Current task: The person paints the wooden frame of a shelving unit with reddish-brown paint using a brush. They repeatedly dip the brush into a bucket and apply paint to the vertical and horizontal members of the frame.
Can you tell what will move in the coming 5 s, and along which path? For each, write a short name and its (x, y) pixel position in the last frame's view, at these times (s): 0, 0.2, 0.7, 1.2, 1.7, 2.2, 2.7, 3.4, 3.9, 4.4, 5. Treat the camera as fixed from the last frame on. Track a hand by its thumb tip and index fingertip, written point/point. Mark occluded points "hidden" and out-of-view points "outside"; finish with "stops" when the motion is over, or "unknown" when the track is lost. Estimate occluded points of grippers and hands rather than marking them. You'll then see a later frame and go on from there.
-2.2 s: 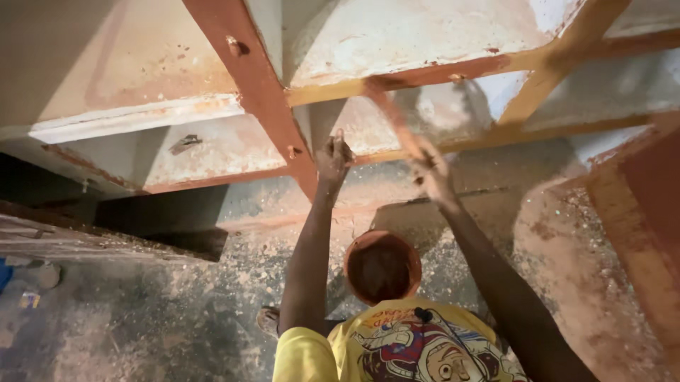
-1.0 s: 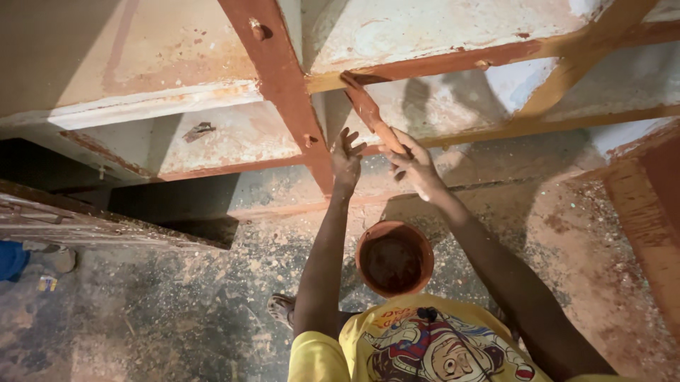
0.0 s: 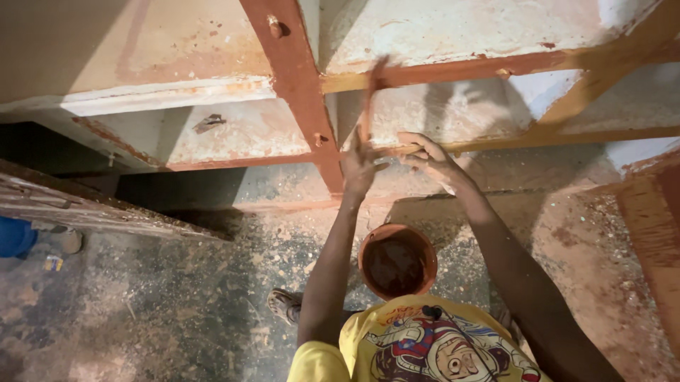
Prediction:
paintbrush with orange handle: (369, 106) (332, 119) (317, 118) (351, 112) (373, 114) (344, 117) (319, 126) (341, 123) (294, 126) (335, 119) (378, 116)
left hand: (374, 149)/(355, 127) (362, 151)/(332, 138) (343, 146)/(320, 129) (347, 155)/(333, 130) (372, 158)/(358, 135) (367, 148)/(342, 128) (347, 154)/(324, 141) (367, 151)/(345, 135) (325, 153)/(300, 141) (343, 156)/(325, 136) (372, 165)/(359, 141)
right hand: (405, 161)/(403, 138) (414, 152)/(408, 132) (421, 90)/(417, 64) (419, 99)/(417, 54) (426, 85)/(417, 53) (426, 95)/(416, 53) (425, 95)/(416, 56) (427, 90)/(416, 55) (426, 96)/(418, 56) (430, 93)/(418, 58) (430, 92)/(425, 58)

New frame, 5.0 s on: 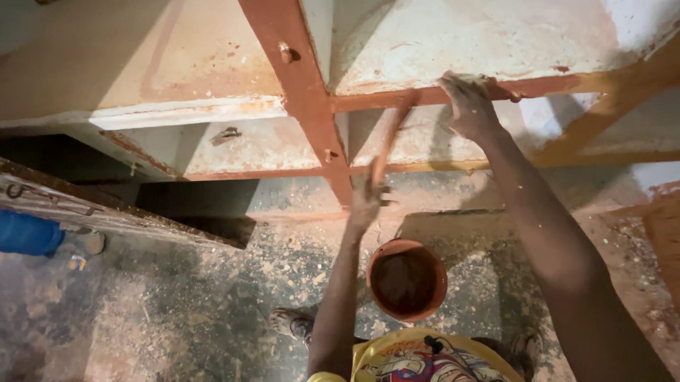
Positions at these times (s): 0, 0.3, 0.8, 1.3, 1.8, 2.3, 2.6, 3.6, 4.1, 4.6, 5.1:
paintbrush with orange handle: (391, 136) (330, 153) (420, 139) (390, 142) (372, 153) (388, 143) (413, 136) (376, 165) (503, 195) (659, 140) outside
left hand: (384, 184)/(372, 159) (360, 181)/(337, 170) (396, 182)/(389, 157) (337, 147)/(343, 154) (332, 151)/(333, 139) (332, 158)/(324, 146) (327, 162)/(318, 152) (338, 164)/(330, 154) (414, 189)/(409, 178) (571, 172)/(564, 154) (632, 132)/(622, 110)
right hand: (445, 113)/(441, 79) (412, 167)/(421, 139) (429, 166)/(430, 152) (403, 176)/(413, 145) (385, 190)/(388, 156) (387, 184)/(398, 156) (406, 174)/(414, 150) (391, 187)/(391, 169) (482, 220)/(494, 207) (666, 175)/(669, 142) outside

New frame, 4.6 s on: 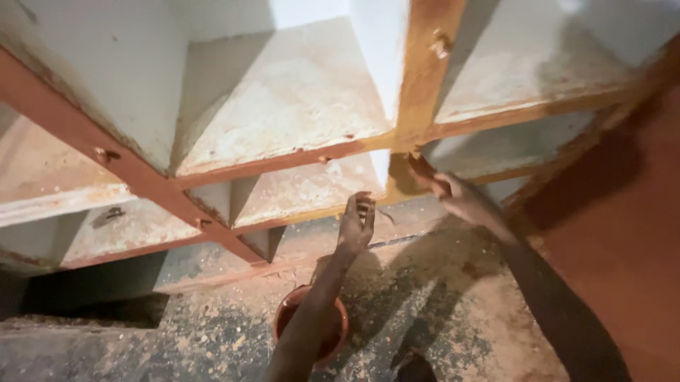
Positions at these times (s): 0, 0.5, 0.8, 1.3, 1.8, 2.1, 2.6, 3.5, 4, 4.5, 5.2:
paintbrush with orange handle: (427, 174) (433, 121) (433, 108) (432, 177) (374, 254) (358, 271) (341, 291) (397, 182) (487, 80) outside (500, 61)
left hand: (373, 207)/(367, 194) (380, 176)/(372, 162) (367, 167)/(361, 155) (393, 244)/(387, 232) (359, 281)/(356, 284) (356, 294)/(353, 296) (357, 301)/(358, 297) (399, 225)/(403, 222) (476, 148)/(478, 161) (447, 111)/(448, 121) (433, 98)/(433, 103)
right hand: (436, 198)/(435, 174) (435, 153)/(440, 129) (438, 136)/(442, 111) (430, 206)/(439, 183) (382, 265)/(379, 262) (361, 274)/(363, 276) (371, 297)/(367, 298) (400, 232)/(396, 197) (483, 117)/(485, 80) outside (498, 84)/(495, 58)

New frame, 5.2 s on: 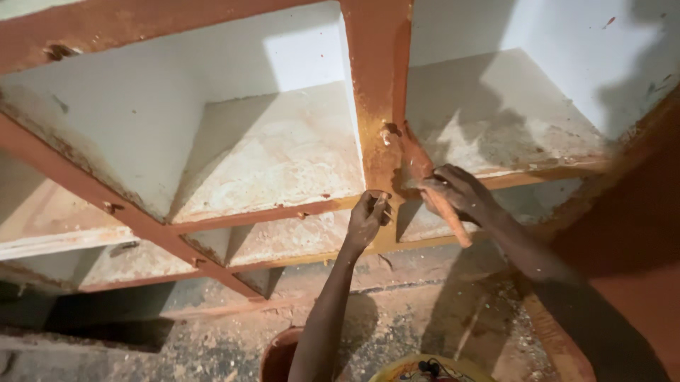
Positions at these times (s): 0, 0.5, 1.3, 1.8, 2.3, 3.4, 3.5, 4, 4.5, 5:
paintbrush with orange handle: (430, 180) (429, 202) (431, 230) (424, 241) (376, 241) (379, 243) (349, 246) (428, 218) (416, 191) (402, 219)
left hand: (384, 197)/(387, 198) (435, 224)/(437, 235) (445, 272)/(446, 285) (423, 283)/(427, 281) (343, 279)/(346, 279) (314, 265)/(312, 261) (313, 263)/(311, 259) (318, 256)/(316, 252) (352, 245)/(350, 241) (366, 242)/(363, 239)
right hand: (431, 195)/(424, 180) (436, 218)/(427, 207) (443, 268)/(434, 241) (421, 258)/(423, 249) (374, 248)/(372, 244) (365, 264)/(378, 251) (347, 274)/(356, 255) (416, 252)/(432, 232) (415, 223)/(427, 195) (406, 253)/(411, 230)

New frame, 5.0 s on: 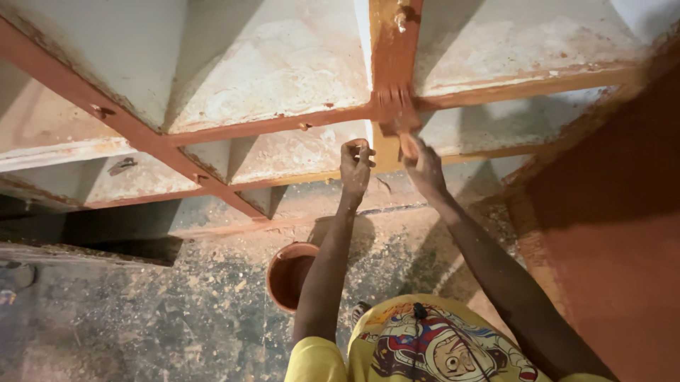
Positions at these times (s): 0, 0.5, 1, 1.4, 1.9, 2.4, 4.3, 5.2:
paintbrush with orange handle: (402, 121) (386, 82) (366, 46) (355, 106) (344, 5) (361, 115) outside outside
left hand: (365, 145)/(362, 143) (356, 131)/(354, 134) (334, 114)/(341, 120) (330, 135)/(334, 138) (324, 124)/(329, 125) (327, 123)/(330, 125) (327, 78)/(326, 80) (335, 65)/(331, 65)
right hand: (404, 157)/(410, 132) (388, 124)/(401, 93) (378, 87)/(362, 46) (365, 147)/(364, 114) (349, 39)/outside (375, 132)/(371, 111) outside outside

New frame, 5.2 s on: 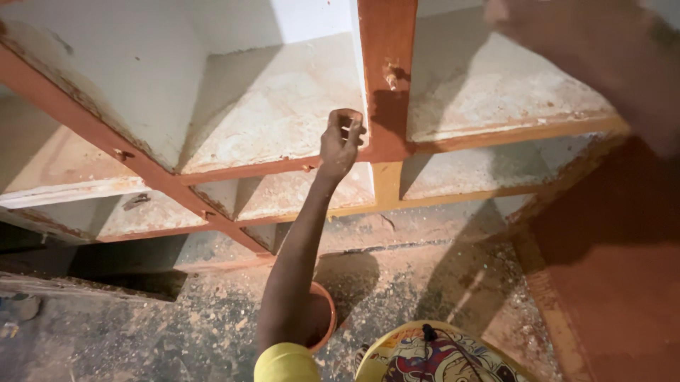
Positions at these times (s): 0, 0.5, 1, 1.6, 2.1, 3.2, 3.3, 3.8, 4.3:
paintbrush with orange handle: (411, 53) (414, 68) hidden hidden outside outside (416, 18) outside (381, 46)
left hand: (360, 116)/(356, 115) (342, 97)/(338, 96) outside outside (562, 235)/(487, 185) (389, 81)/(374, 68) (387, 115)/(370, 101) (420, 81)/(401, 36) (396, 110)/(396, 70)
right hand: (486, 16)/(466, 3) (450, 102)/(444, 82) outside outside outside (501, 7)/outside (451, 53)/(428, 41) outside (398, 123)/(405, 74)

